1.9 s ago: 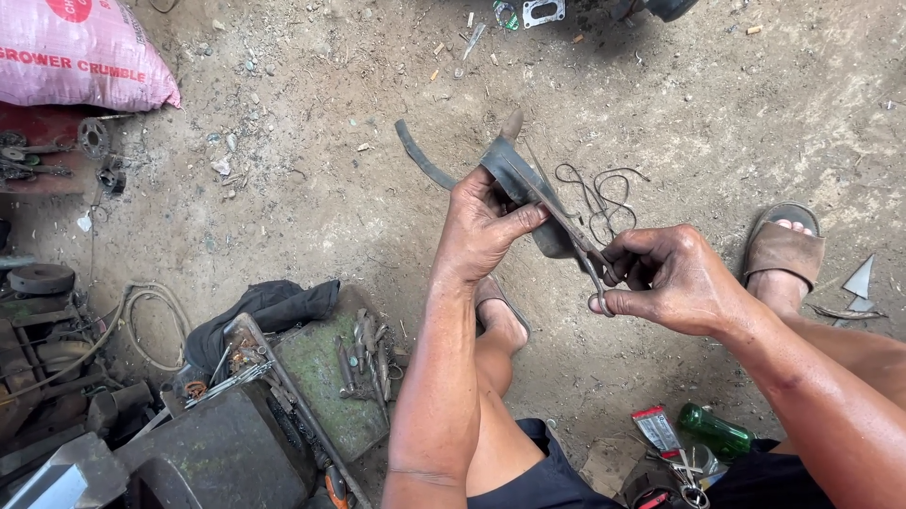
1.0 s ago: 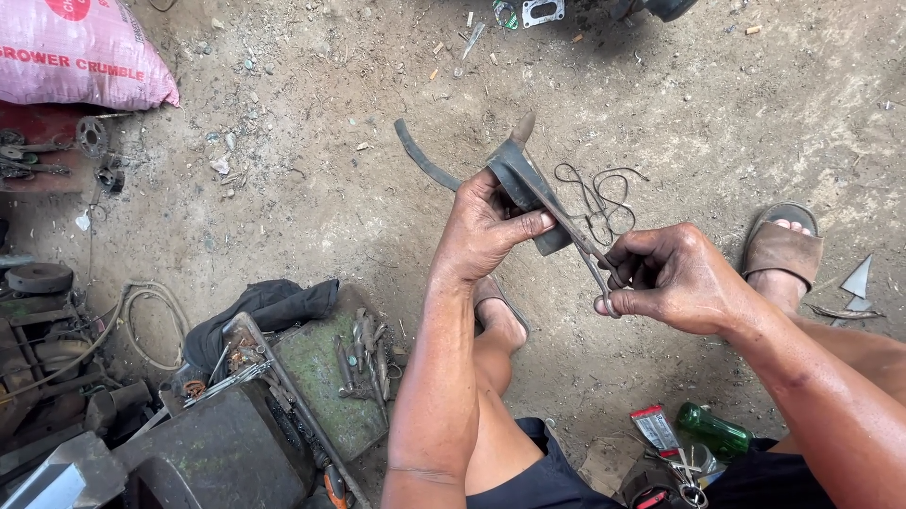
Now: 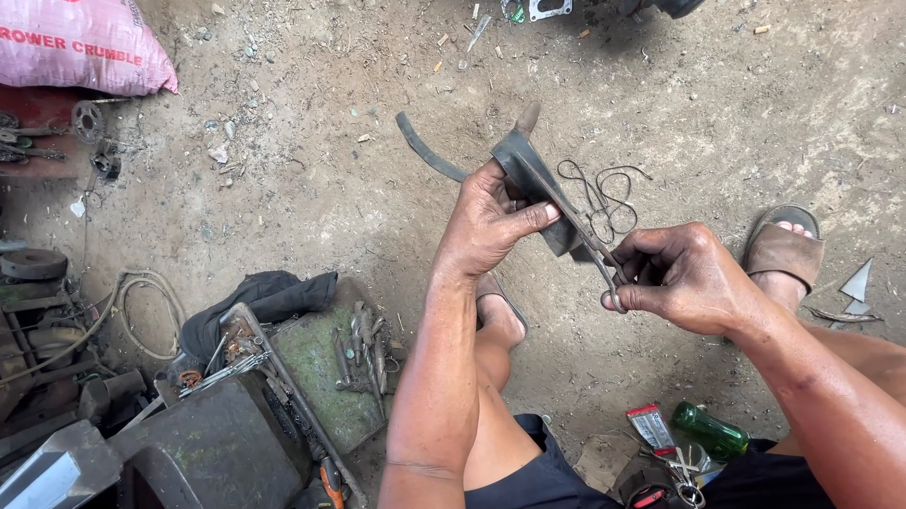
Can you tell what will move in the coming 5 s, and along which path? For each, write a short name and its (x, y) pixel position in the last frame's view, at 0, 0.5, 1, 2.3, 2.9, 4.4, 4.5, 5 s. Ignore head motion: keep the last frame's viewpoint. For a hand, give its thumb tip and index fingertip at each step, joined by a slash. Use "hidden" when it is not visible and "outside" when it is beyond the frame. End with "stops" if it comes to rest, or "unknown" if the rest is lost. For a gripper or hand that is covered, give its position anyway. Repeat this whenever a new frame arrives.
metal scissors: (575, 221) (580, 227) (574, 215) (570, 214) (594, 224) (586, 227) stops
dark gray rubber strip: (522, 171) (532, 176) (520, 168) (517, 170) (549, 181) (545, 172) stops
left hand: (561, 211)/(551, 184) (568, 219)/(552, 196) (555, 200)/(552, 165) (552, 203)/(545, 145) (564, 189)/(572, 174) (578, 212)/(567, 153) (578, 212)/(562, 138) (570, 216)/(553, 134)

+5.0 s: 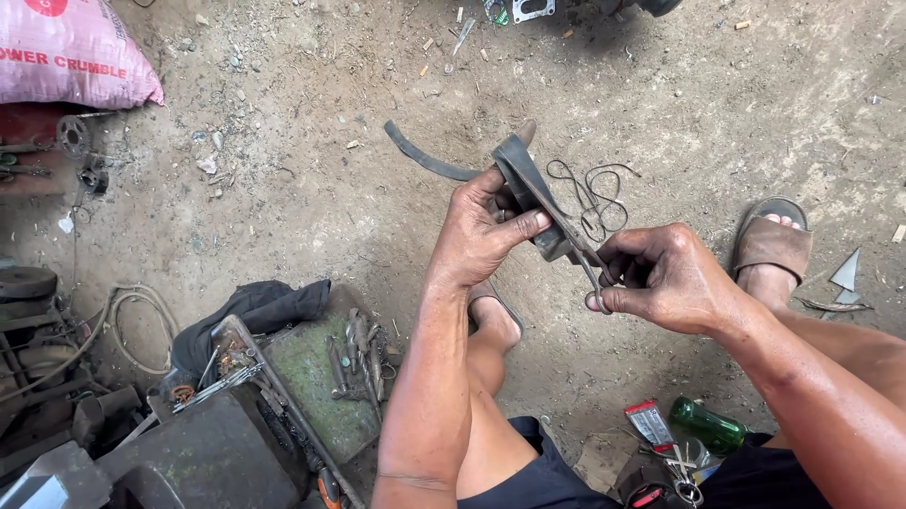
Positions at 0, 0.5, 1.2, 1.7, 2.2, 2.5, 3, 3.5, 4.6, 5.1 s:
left hand: (554, 218)/(533, 137) (559, 224)/(538, 141) (549, 199)/(535, 147) (557, 205)/(541, 171) (560, 207)/(546, 173) (556, 207)/(545, 172) (554, 204)/(548, 173) (554, 202)/(551, 173) (547, 205)/(513, 126) (548, 214)/(523, 137)

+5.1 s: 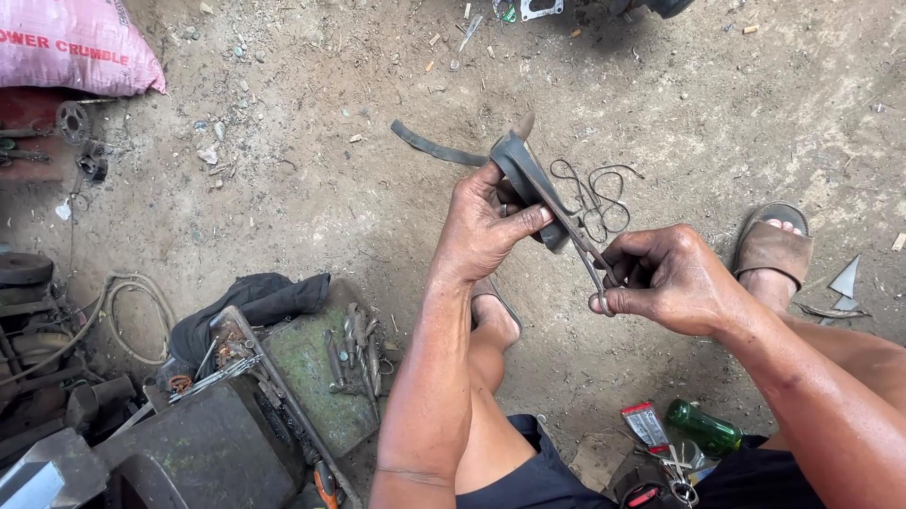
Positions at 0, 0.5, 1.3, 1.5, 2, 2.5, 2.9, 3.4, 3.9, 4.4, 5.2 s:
left hand: (556, 212)/(533, 134) (564, 217)/(543, 132) (566, 210)/(553, 162) (558, 209)/(536, 129) (562, 217)/(547, 152) (561, 215)/(549, 152) (558, 214)/(545, 152) (559, 213)/(549, 150) (558, 206)/(547, 185) (562, 205)/(550, 180) (563, 201)/(548, 172)

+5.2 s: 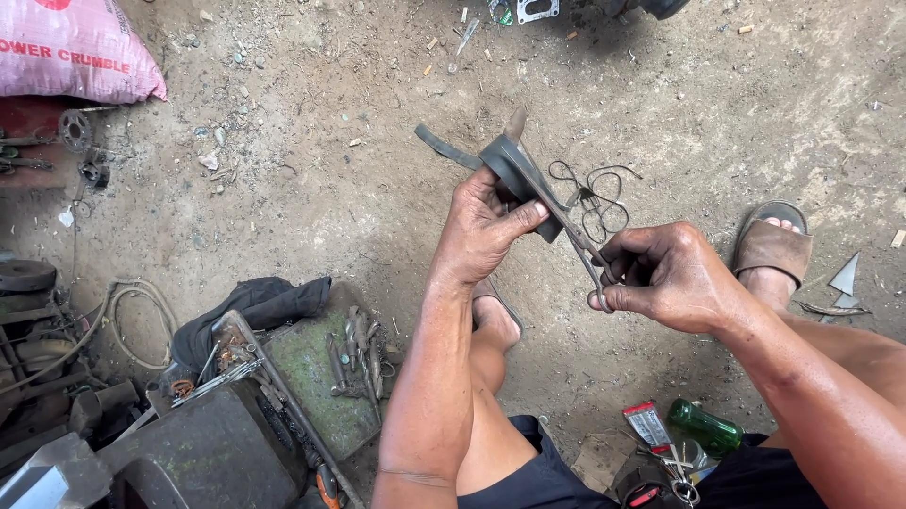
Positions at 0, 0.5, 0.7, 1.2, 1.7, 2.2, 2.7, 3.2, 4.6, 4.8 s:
metal scissors: (563, 219) (572, 225) (575, 228) (569, 221) (570, 223) (575, 225) (567, 220) (563, 219) (589, 223) (592, 223)
dark gray rubber strip: (511, 173) (521, 177) (528, 181) (516, 178) (524, 179) (528, 183) (519, 178) (511, 173) (528, 186) (534, 183)
left hand: (557, 201)/(541, 173) (572, 216)/(555, 171) (575, 216)/(561, 170) (561, 216)/(548, 174) (569, 217)/(559, 175) (570, 218)/(560, 180) (545, 202)/(545, 189) (555, 199)/(535, 139) (565, 224)/(552, 179) (564, 222)/(555, 181)

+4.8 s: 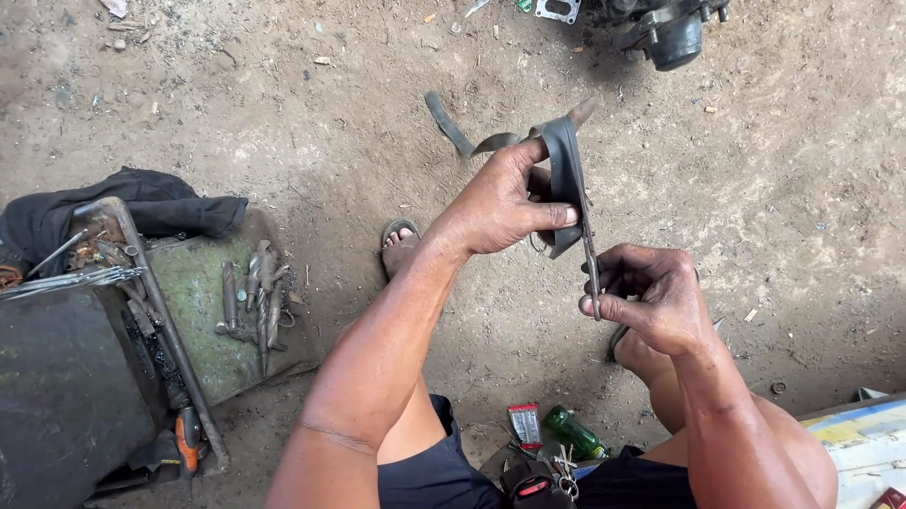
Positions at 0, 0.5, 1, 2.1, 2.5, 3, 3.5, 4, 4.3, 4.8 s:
metal scissors: (586, 226) (577, 217) (578, 221) (573, 217) (588, 208) (582, 201) (566, 182) (562, 177) (571, 182) (571, 188)
dark gray rubber strip: (563, 167) (549, 151) (557, 151) (556, 149) (571, 145) (557, 140) (529, 128) (521, 123) (531, 125) (545, 129)
left hand: (580, 215)/(584, 172) (569, 183)/(566, 147) (583, 194)/(579, 159) (586, 204)/(583, 161) (592, 192)/(593, 153) (583, 180)/(578, 106) (552, 157)/(519, 66) (543, 150)/(508, 60) (557, 154)/(542, 98) (575, 158)/(562, 134)
right hand: (579, 310)/(591, 278) (579, 303)/(592, 273) (577, 309)/(592, 276) (579, 294)/(594, 268) (600, 266)/(619, 243) (599, 267)/(618, 224) (682, 229)/(686, 214) (667, 227)/(699, 192) (608, 243)/(621, 207) (587, 247)/(603, 208)

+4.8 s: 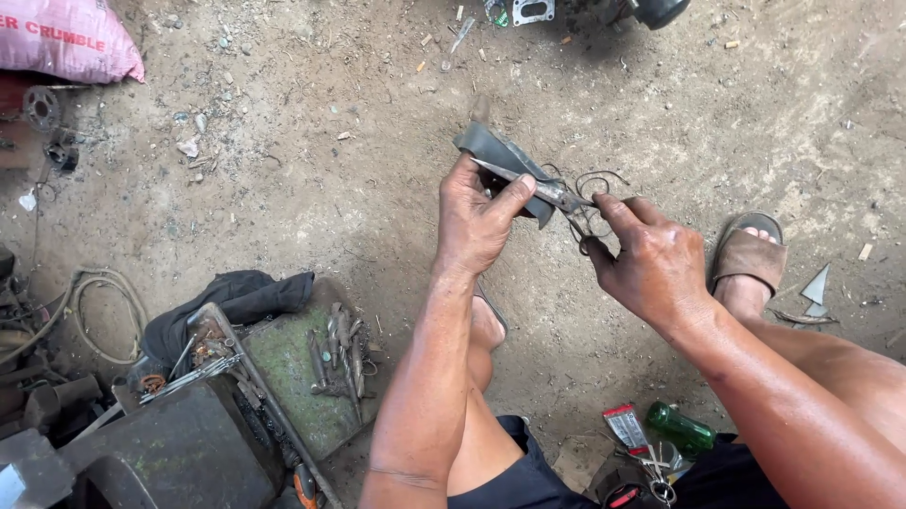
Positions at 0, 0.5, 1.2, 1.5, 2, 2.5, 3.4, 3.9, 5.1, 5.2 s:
metal scissors: (551, 195) (554, 210) (556, 208) (547, 225) (548, 220) (544, 216) (555, 222) (547, 218) (554, 214) (553, 212)
left hand: (535, 171)/(516, 154) (532, 186)/(517, 167) (514, 176)/(495, 125) (517, 200)/(488, 130) (528, 203)/(508, 145) (518, 200)/(498, 138) (544, 212)/(527, 159) (523, 193)/(513, 164) (544, 204)/(522, 121) (539, 201)/(524, 134)
right hand: (595, 243)/(596, 202) (581, 288)/(580, 243) (585, 290)/(574, 253) (575, 299)/(574, 250) (585, 291)/(580, 247) (583, 294)/(583, 256) (583, 300)/(587, 261) (584, 295)/(587, 261) stops

